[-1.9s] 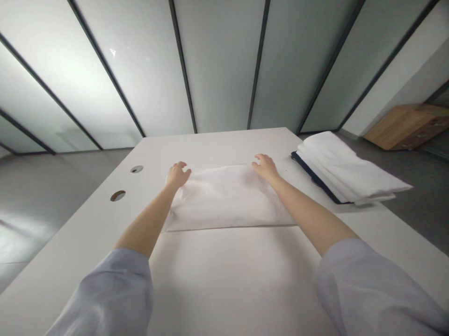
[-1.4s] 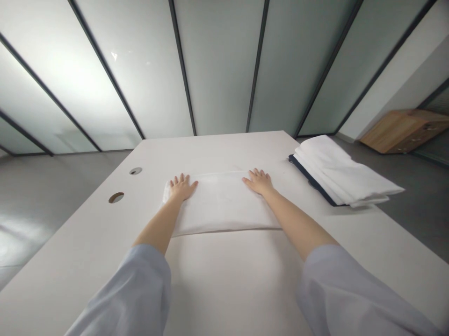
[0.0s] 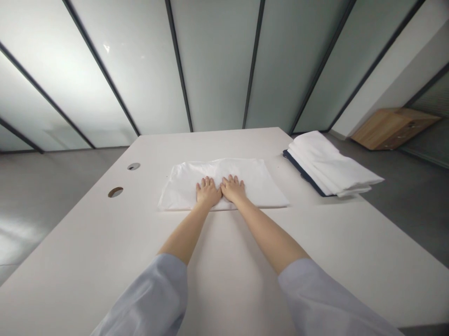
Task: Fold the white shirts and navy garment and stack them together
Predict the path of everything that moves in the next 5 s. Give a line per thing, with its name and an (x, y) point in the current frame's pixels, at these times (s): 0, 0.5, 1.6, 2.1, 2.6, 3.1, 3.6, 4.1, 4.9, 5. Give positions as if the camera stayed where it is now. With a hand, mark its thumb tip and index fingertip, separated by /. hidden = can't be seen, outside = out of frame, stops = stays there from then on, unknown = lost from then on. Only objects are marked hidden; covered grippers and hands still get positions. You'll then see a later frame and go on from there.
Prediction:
white shirt: (222, 182) (222, 182) (222, 182) (222, 182) (222, 182) (222, 182) (227, 195) (230, 187) (228, 195) (228, 195)
left hand: (220, 186)/(213, 181) (220, 194)/(215, 185) (186, 194)/(176, 185) (204, 195)/(203, 182) (221, 178)/(213, 171) (190, 178)/(182, 169) (214, 204)/(211, 187) (224, 191)/(212, 188) (205, 186)/(195, 183) (205, 187)/(199, 184)
right hand: (222, 184)/(222, 179) (224, 189)/(223, 185) (254, 190)/(258, 181) (245, 186)/(244, 181) (225, 176)/(227, 170) (250, 171)/(255, 166) (248, 173)/(247, 168) (245, 181)/(247, 175) (249, 182)/(249, 177) (249, 181)/(252, 173)

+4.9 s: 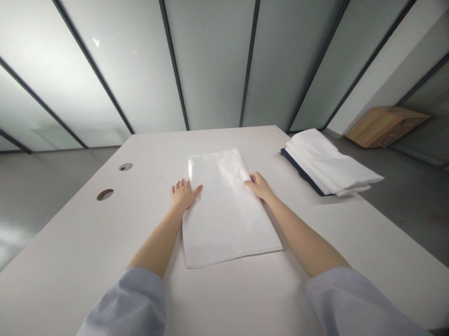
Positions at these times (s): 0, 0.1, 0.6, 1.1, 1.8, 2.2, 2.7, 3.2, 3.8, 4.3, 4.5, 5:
white shirt: (223, 198) (223, 198) (226, 198) (224, 200) (222, 197) (224, 200) (223, 146) (221, 180) (219, 184) (227, 180) (226, 180) (218, 183)
left hand: (200, 187)/(190, 183) (200, 187)/(194, 184) (201, 186)/(187, 174) (205, 190)/(204, 181) (202, 193)/(200, 182) (197, 189)/(196, 187) (185, 132)/(184, 125) (192, 201)/(196, 192) (204, 203)/(202, 194) (203, 210)/(199, 187) (203, 205)/(202, 187) (193, 195)/(191, 190)
right hand: (246, 182)/(246, 177) (246, 181)/(249, 173) (250, 181)/(249, 170) (249, 184)/(243, 175) (249, 189)/(243, 176) (251, 187)/(248, 185) (259, 128)/(256, 121) (251, 195)/(244, 189) (253, 200)/(243, 191) (260, 181)/(256, 182) (258, 183)/(255, 184) (247, 200)/(242, 188)

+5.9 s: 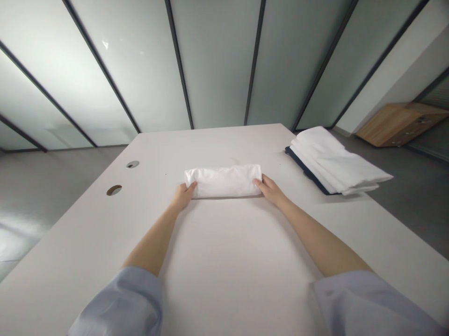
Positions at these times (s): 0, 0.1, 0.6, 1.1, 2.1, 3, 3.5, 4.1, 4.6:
white shirt: (224, 182) (224, 183) (224, 186) (225, 187) (225, 187) (242, 186) (252, 191) (303, 169) (320, 163)
left hand: (195, 183)/(191, 193) (195, 183)/(193, 193) (192, 183)/(186, 176) (211, 183)/(209, 168) (209, 180)/(202, 174) (180, 176)/(181, 175) (181, 175)/(182, 175) (183, 178)/(183, 176) (185, 178)/(184, 176)
right hand: (255, 180)/(251, 179) (254, 181)/(251, 177) (253, 181)/(251, 174) (246, 179)/(245, 169) (228, 182)/(230, 178) (248, 183)/(254, 184) (262, 189)/(261, 187) (307, 163)/(313, 163) unknown

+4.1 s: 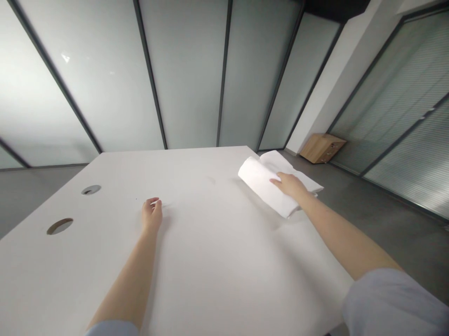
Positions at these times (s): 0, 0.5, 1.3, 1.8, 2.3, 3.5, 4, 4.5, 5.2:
white shirt: (269, 186) (280, 180) (299, 171) stops
left hand: (159, 201)/(159, 199) (162, 201)/(160, 200) (169, 203)/(169, 200) (191, 214)/(181, 202) unknown

